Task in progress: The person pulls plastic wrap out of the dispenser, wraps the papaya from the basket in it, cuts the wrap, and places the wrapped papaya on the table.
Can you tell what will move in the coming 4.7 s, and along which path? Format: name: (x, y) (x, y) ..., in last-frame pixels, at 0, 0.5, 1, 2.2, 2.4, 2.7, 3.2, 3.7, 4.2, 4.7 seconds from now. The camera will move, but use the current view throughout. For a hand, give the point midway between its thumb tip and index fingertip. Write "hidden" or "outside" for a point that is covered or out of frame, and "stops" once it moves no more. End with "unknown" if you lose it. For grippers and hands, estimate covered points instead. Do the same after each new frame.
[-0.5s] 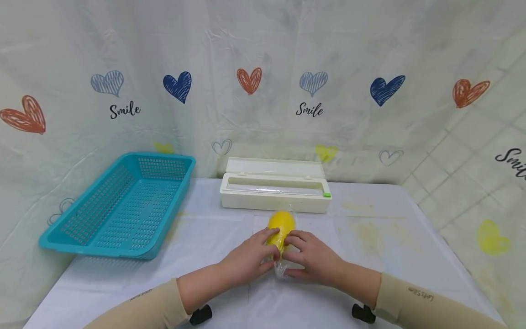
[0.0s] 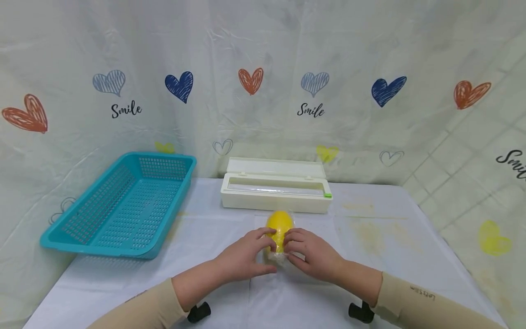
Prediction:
left hand: (282, 263) (279, 251) (278, 244) (282, 228) (280, 227) (280, 231) (287, 240) (289, 237) (288, 237) (282, 236)
right hand: (292, 259) (290, 259) (291, 250) (293, 233) (293, 234) (294, 235) (293, 242) (298, 230) (290, 221) (290, 226)

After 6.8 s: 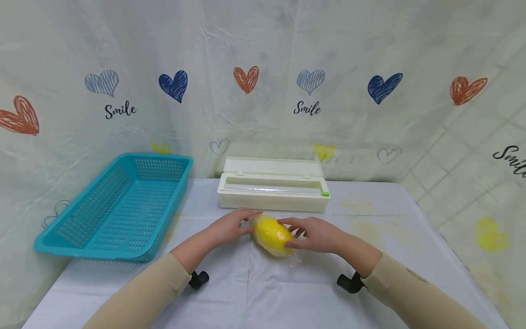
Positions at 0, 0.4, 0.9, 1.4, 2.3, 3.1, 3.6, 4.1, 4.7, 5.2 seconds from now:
left hand: (266, 222) (257, 227) (272, 232) (277, 228) (272, 235) (274, 264) (272, 260) (276, 257) (279, 250) (275, 245)
right hand: (288, 235) (289, 222) (286, 223) (288, 226) (296, 227) (293, 261) (294, 255) (292, 254) (289, 245) (287, 242)

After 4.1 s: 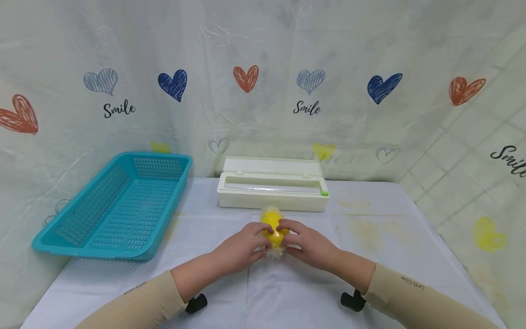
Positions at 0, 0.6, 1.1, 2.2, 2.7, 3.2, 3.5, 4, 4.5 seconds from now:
left hand: (276, 256) (278, 250) (275, 245) (272, 233) (273, 226) (272, 220) (274, 222) (266, 216) (264, 220)
right hand: (291, 253) (289, 244) (287, 241) (286, 231) (285, 224) (284, 222) (284, 224) (288, 227) (289, 224)

